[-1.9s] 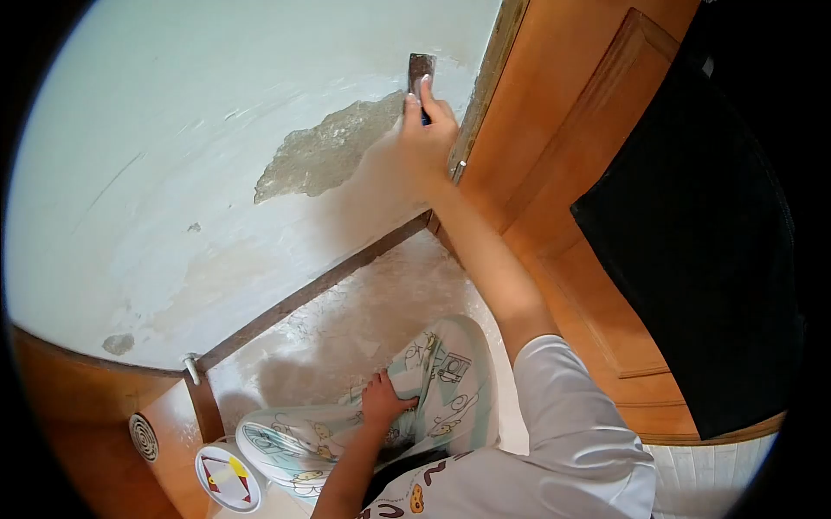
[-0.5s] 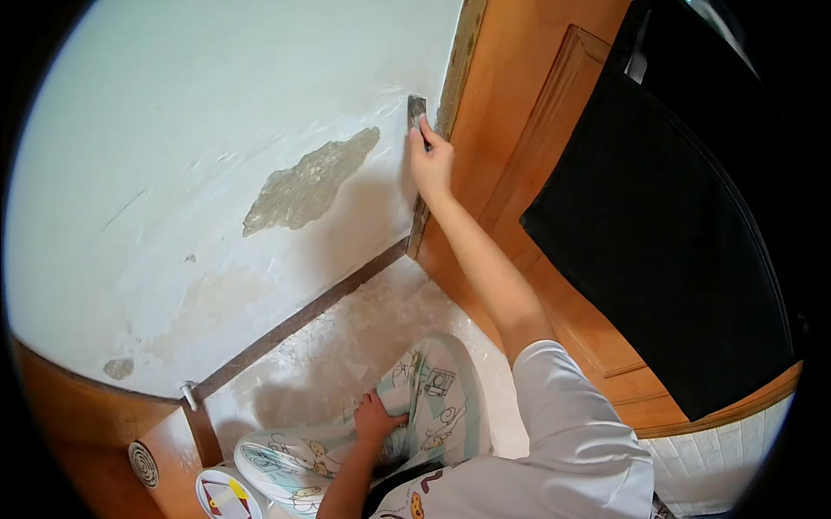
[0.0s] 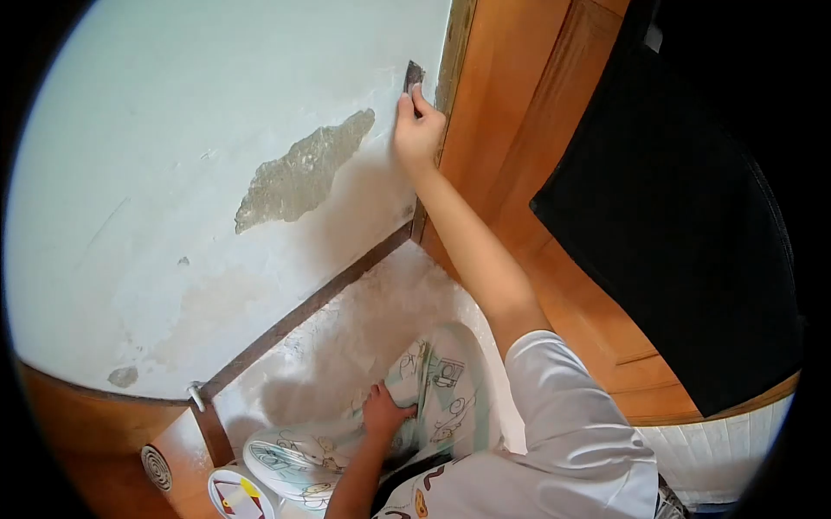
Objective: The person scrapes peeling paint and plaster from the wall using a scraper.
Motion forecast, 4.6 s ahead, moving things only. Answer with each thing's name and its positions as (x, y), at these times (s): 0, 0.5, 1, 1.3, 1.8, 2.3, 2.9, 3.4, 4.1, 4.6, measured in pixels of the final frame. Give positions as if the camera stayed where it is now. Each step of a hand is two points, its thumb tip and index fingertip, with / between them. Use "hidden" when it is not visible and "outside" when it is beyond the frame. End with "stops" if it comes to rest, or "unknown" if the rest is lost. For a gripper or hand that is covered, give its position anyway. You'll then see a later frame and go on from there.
metal scraper with blue handle: (413, 88) (450, 170) (425, 108) (427, 46) (424, 28) (425, 31) (432, 50) (441, 43) (435, 69) (411, 40)
right hand: (404, 96)/(415, 84) (449, 170)/(455, 172) (432, 101)/(434, 103) (435, 33)/(442, 31) (434, 22)/(438, 26) (441, 25)/(445, 30) (447, 46)/(448, 46) (454, 39)/(458, 42) (445, 59)/(451, 59) (427, 32)/(433, 38)

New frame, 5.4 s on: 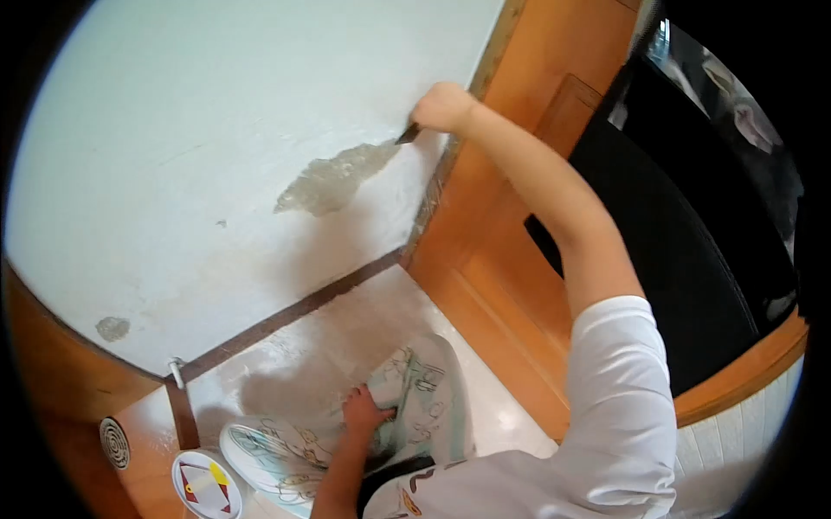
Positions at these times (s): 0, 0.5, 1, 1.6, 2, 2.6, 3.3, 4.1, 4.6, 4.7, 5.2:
metal scraper with blue handle: (419, 126) (430, 95) (440, 84) (433, 88) (425, 76) (435, 83) (411, 118) (465, 243) (507, 340) (508, 357) (532, 347)
left hand: (390, 412)/(362, 388) (393, 412)/(364, 388) (391, 411)/(363, 387) (391, 411)/(363, 387) (392, 412)/(362, 386) (392, 411)/(363, 387) (394, 410)/(364, 380) (372, 363)/(365, 355) (464, 402)/(464, 379) (476, 407)/(483, 385) (361, 382)/(356, 367)
right hand: (429, 120)/(432, 120) (439, 100)/(445, 97) (445, 87)/(457, 79) (440, 92)/(447, 86) (427, 83)/(429, 78) (432, 89)/(449, 81) (405, 124)/(424, 117) (472, 253)/(473, 257) (510, 349)/(510, 354) (511, 369)/(509, 370) (533, 354)/(530, 360)

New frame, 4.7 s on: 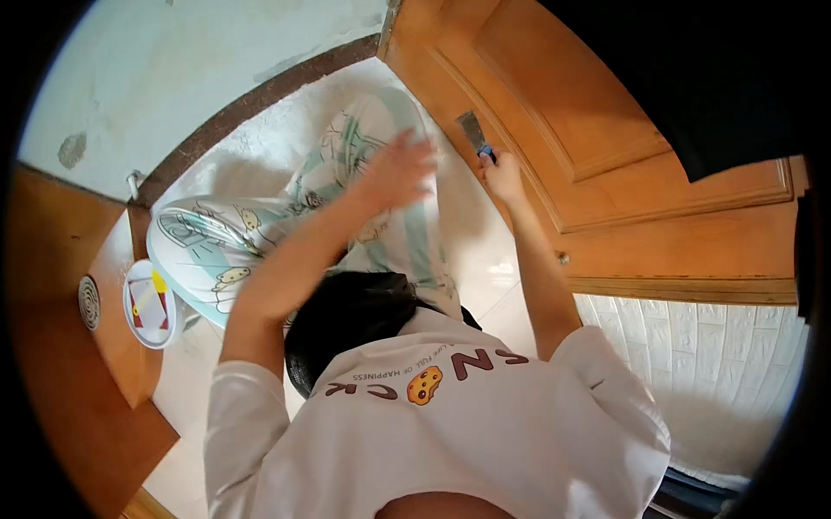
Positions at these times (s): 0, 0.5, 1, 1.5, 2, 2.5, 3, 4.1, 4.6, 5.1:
metal scraper with blue handle: (479, 141) (509, 133) (516, 101) (514, 93) (461, 73) (472, 27) (325, 21) (218, 70) (297, 60) (353, 22)
left hand: (426, 179)/(437, 150) (300, 151)/(300, 141) (349, 174)/(349, 158) (348, 247)/(340, 241) (217, 279)/(219, 274) (299, 376)/(282, 369) (305, 371)/(292, 360) (218, 361)/(223, 347) (173, 327)/(187, 311) (146, 358)/(154, 329)
right hand: (482, 156)/(480, 160) (510, 143)/(507, 151) (519, 115)/(521, 119) (519, 103)/(523, 112) (467, 80)/(471, 84) (476, 33)/(483, 44) (333, 24)/(346, 28) (226, 75)/(232, 75) (305, 65)/(310, 66) (358, 28)/(365, 27)

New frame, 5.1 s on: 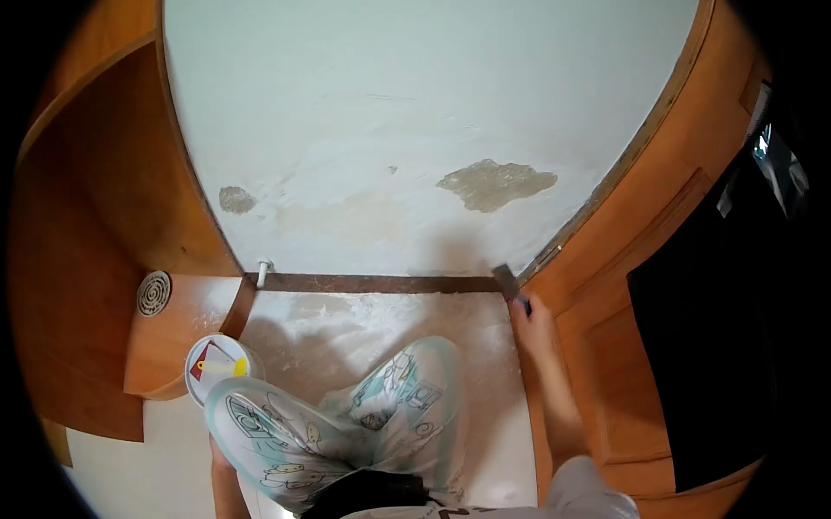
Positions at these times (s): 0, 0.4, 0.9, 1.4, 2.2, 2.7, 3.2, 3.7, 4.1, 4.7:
metal scraper with blue handle: (515, 293) (482, 217) (458, 265) (375, 247) (252, 215) (247, 229) (253, 231) (256, 218) (267, 223) (281, 225)
left hand: (212, 412)/(233, 399) (197, 423)/(199, 413) (216, 398)/(228, 398) (216, 398)/(223, 400) (213, 399)/(207, 403) (212, 400)/(203, 402) (212, 403)/(205, 405) (211, 406)/(205, 406) (215, 398)/(208, 399) (214, 397)/(203, 392)
right hand: (518, 302)/(521, 301) (491, 228)/(495, 223) (468, 271)/(470, 266) (382, 251)/(392, 243) (256, 211)/(264, 205) (251, 226)/(258, 222) (256, 226)/(261, 219) (255, 224)/(260, 217) (274, 219)/(275, 216) (284, 225)/(290, 220)

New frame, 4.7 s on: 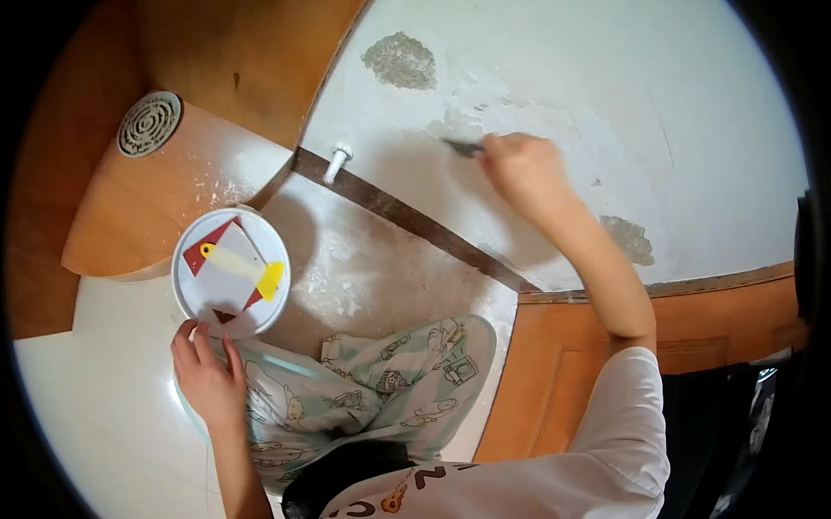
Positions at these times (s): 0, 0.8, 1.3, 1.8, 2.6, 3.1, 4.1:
metal scraper with blue handle: (479, 151) (528, 140) (537, 143) (524, 143) (515, 133) (495, 127) (490, 103)
left hand: (220, 336)/(203, 325) (364, 398)/(355, 381) stops
right hand: (484, 154)/(500, 156) (540, 140)/(557, 148) (541, 142)/(557, 146) (543, 150)/(562, 159) (532, 136)/(553, 148) (499, 127)/(516, 129) (501, 101)/(522, 104)

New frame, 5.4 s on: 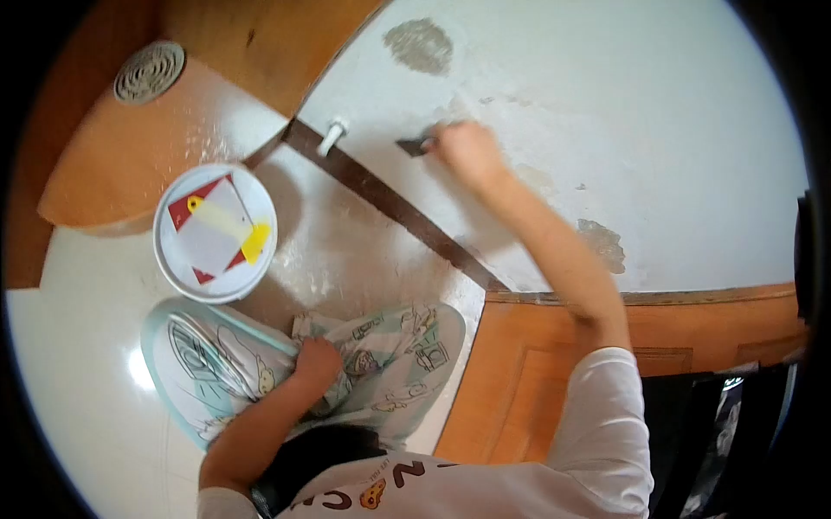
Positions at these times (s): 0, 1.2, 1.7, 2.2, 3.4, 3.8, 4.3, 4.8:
metal scraper with blue handle: (430, 143) (648, 231) (639, 286) (604, 278) (431, 267) (430, 267) (428, 266) (423, 272)
left hand: (330, 377)/(323, 362) (353, 381)/(354, 329) (371, 358)/(373, 329) (369, 357)/(347, 336) (371, 350)/(356, 332) (366, 348)/(353, 330) (368, 350)/(355, 333) (373, 352)/(357, 336)
right hand: (435, 144)/(445, 145) (692, 241)/(669, 241) (678, 290)/(658, 302) (638, 272)/(633, 268) (430, 269)/(432, 268) (427, 270)/(429, 270) (425, 270)/(428, 267) (420, 274)/(424, 269)

